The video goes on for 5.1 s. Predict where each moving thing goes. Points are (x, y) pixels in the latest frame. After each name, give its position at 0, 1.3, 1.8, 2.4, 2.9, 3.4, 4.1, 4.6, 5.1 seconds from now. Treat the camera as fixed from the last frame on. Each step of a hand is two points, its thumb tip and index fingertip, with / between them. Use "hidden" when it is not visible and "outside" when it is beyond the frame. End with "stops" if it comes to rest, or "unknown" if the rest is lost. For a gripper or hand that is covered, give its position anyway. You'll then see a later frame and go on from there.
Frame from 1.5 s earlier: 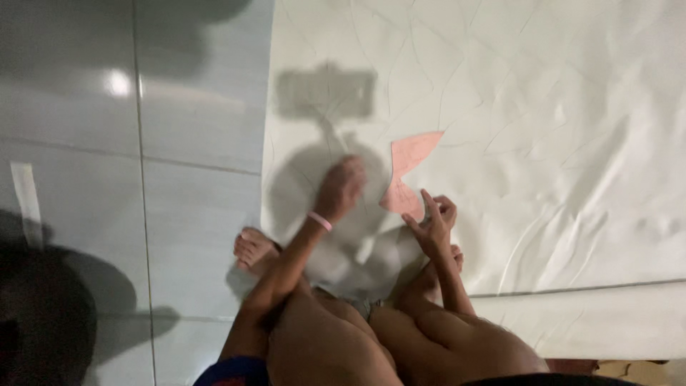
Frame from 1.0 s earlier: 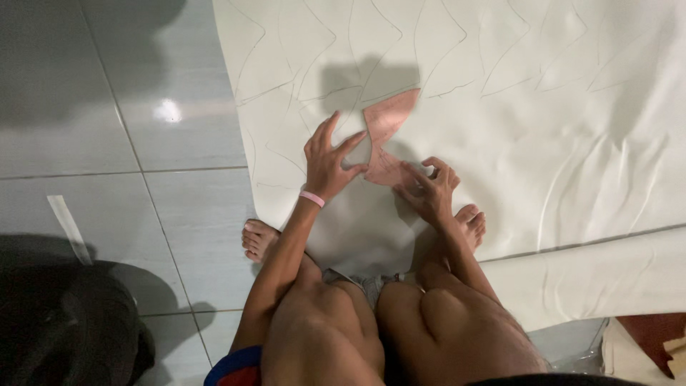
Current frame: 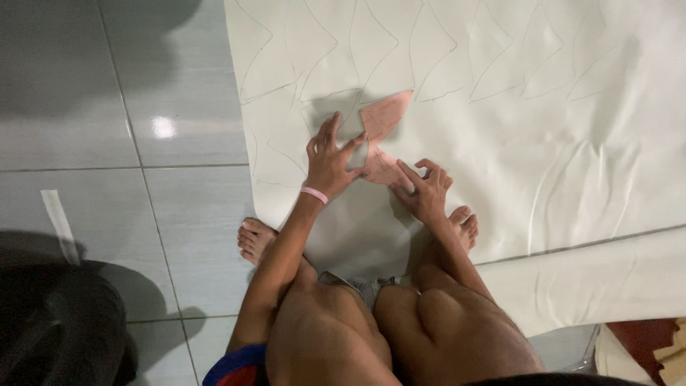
thin pen: hidden (357, 106) (363, 132) (402, 96) (407, 110) (395, 169) (370, 184) (411, 190) (367, 186)
left hand: (363, 175)/(363, 138) (366, 174)/(385, 153) (369, 173)/(389, 156) (402, 156)/(385, 130) (372, 156)/(379, 132) (366, 174)/(376, 132) (368, 171)/(378, 127) (366, 172)/(377, 130) (367, 166)/(375, 127)
right hand: (393, 188)/(398, 166) (368, 114)/(360, 107) (370, 139)/(368, 132) (413, 97)/(405, 96) (417, 120)/(406, 116) (406, 183)/(397, 179) (390, 193)/(379, 193) (424, 200)/(417, 194) (385, 194)/(378, 193)

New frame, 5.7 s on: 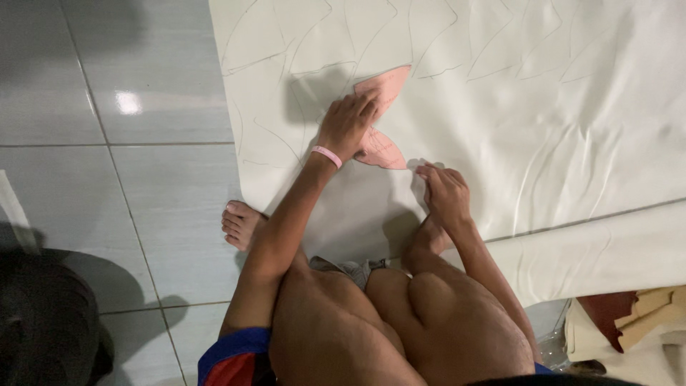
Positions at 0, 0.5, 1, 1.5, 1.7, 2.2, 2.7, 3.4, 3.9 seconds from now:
pink pattern template: (374, 118) (374, 118) (374, 118) (374, 118) (374, 118) (425, 99) (411, 131) (406, 124) (401, 124)
thin pen: (415, 168) (417, 80) (381, 121) (402, 99) (415, 89) (500, 156) hidden hidden hidden
left hand: (361, 150)/(373, 103) (357, 158)/(379, 97) (357, 157)/(379, 97) (361, 157)/(383, 98) (361, 159)/(377, 97) (403, 131)/(409, 129) (311, 145)/(331, 135) (399, 155)/(404, 107) (393, 153)/(395, 104)
right hand: (425, 175)/(421, 171) (433, 94)/(425, 88) (391, 132)/(382, 126) (416, 108)/(403, 102) (429, 103)/(421, 95) (516, 161)/(508, 160) (425, 180)/(434, 154) (423, 176)/(432, 151) (423, 172)/(430, 148)

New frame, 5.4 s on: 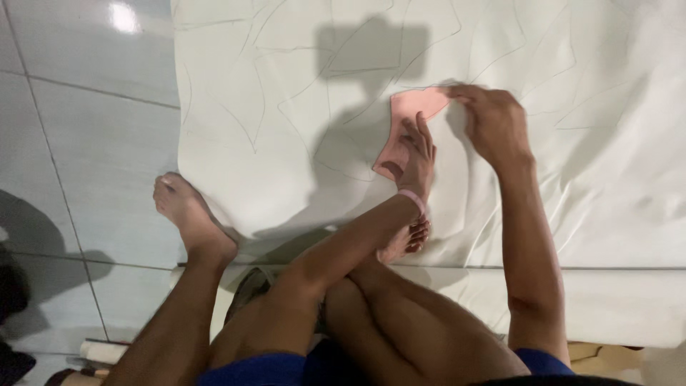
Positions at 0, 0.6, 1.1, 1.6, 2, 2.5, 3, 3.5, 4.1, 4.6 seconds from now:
thin pen: (446, 89) (442, 82) (476, 86) (419, 128) (439, 189) (394, 177) (422, 188) (432, 188) (434, 185) (432, 141)
left hand: (411, 159)/(423, 129) (406, 138)/(422, 110) (405, 140)/(421, 114) (399, 153)/(426, 115) (398, 163)/(427, 118) (395, 159)/(426, 115) (392, 162)/(427, 110) (392, 157)/(426, 109) (392, 153)/(428, 109) (398, 148)/(426, 116)
right hand: (467, 99)/(452, 92) (461, 95)/(450, 90) (487, 94)/(482, 88) (427, 146)/(418, 135) (438, 210)/(437, 197) (407, 197)/(402, 190) (432, 205)/(426, 193) (438, 192)/(432, 189) (440, 192)/(438, 189) (441, 156)/(437, 147)

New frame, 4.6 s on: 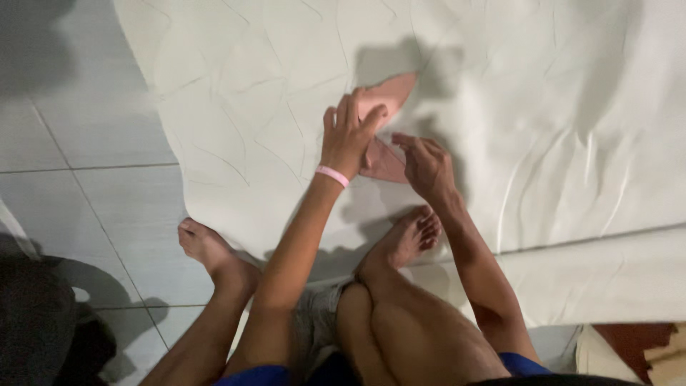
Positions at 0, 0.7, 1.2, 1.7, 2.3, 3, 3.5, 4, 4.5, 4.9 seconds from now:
pink pattern template: (376, 129) (376, 129) (441, 133) (420, 126) (416, 123) stops
thin pen: (392, 135) (409, 71) (530, 149) hidden hidden hidden (394, 157) (394, 88) (395, 97) (413, 77)
left hand: (369, 149)/(382, 112) (363, 150)/(381, 103) (434, 173)/(433, 170) (405, 150)/(401, 119) (406, 155)/(408, 117) (400, 150)/(421, 119) (403, 158)/(419, 134) (397, 156)/(421, 128) stops
right hand: (407, 147)/(398, 139) (428, 81)/(418, 75) (530, 152)/(526, 147) (436, 178)/(452, 151) (431, 174)/(448, 148) (478, 128)/(470, 118) (414, 162)/(399, 160) (405, 110)/(400, 93) (404, 109)/(402, 99) (429, 82)/(415, 82)

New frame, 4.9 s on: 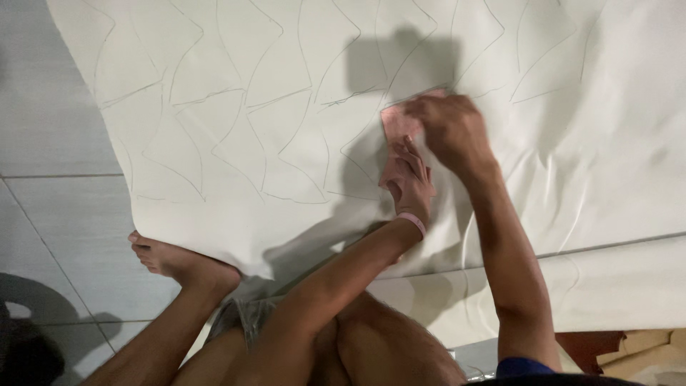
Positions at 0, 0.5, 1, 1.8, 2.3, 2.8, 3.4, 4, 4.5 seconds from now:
thin pen: (405, 105) (451, 88) (466, 90) (424, 178) (440, 131) (414, 164) (425, 203) (453, 195) (421, 160)
left hand: (382, 178)/(410, 150) (407, 161)/(413, 140) (401, 159)/(416, 130) (397, 182)/(416, 124) stops
right hand: (421, 111)/(407, 110) (468, 97)/(458, 92) (485, 99)/(472, 95) (432, 191)/(425, 187) (445, 155)/(439, 142) (423, 180)/(415, 178) (435, 213)/(426, 212) (463, 206)/(455, 204) (434, 176)/(428, 166)

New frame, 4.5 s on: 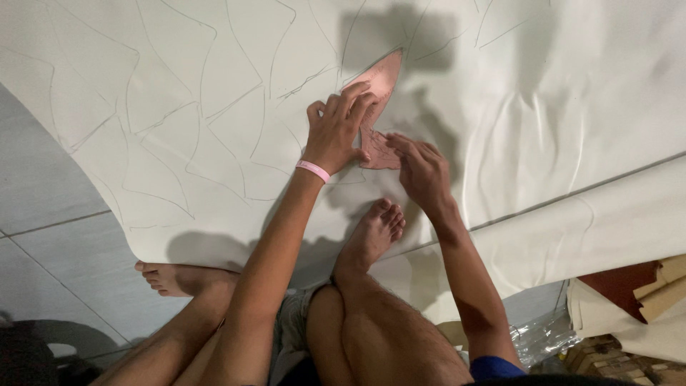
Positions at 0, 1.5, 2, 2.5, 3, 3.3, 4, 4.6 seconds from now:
pink pattern template: (371, 120) (411, 109) (430, 127) (393, 126) (386, 114) (383, 113) (385, 110) (378, 109)
thin pen: (385, 135) (484, 265) hidden hidden hidden hidden hidden (459, 91)
left hand: (369, 164)/(373, 100) (413, 185)/(424, 150) (405, 181)/(405, 158) (352, 132)/(346, 124) (382, 147)/(369, 111) (382, 152)/(371, 110) (383, 153)/(372, 109) (399, 140)/(398, 93)
right hand: (402, 150)/(392, 140) (496, 286)/(496, 274) (512, 285)/(529, 282) (423, 172)/(433, 145) (420, 161)/(425, 136) (418, 161)/(422, 135) (419, 160)/(420, 135) (448, 106)/(449, 90)

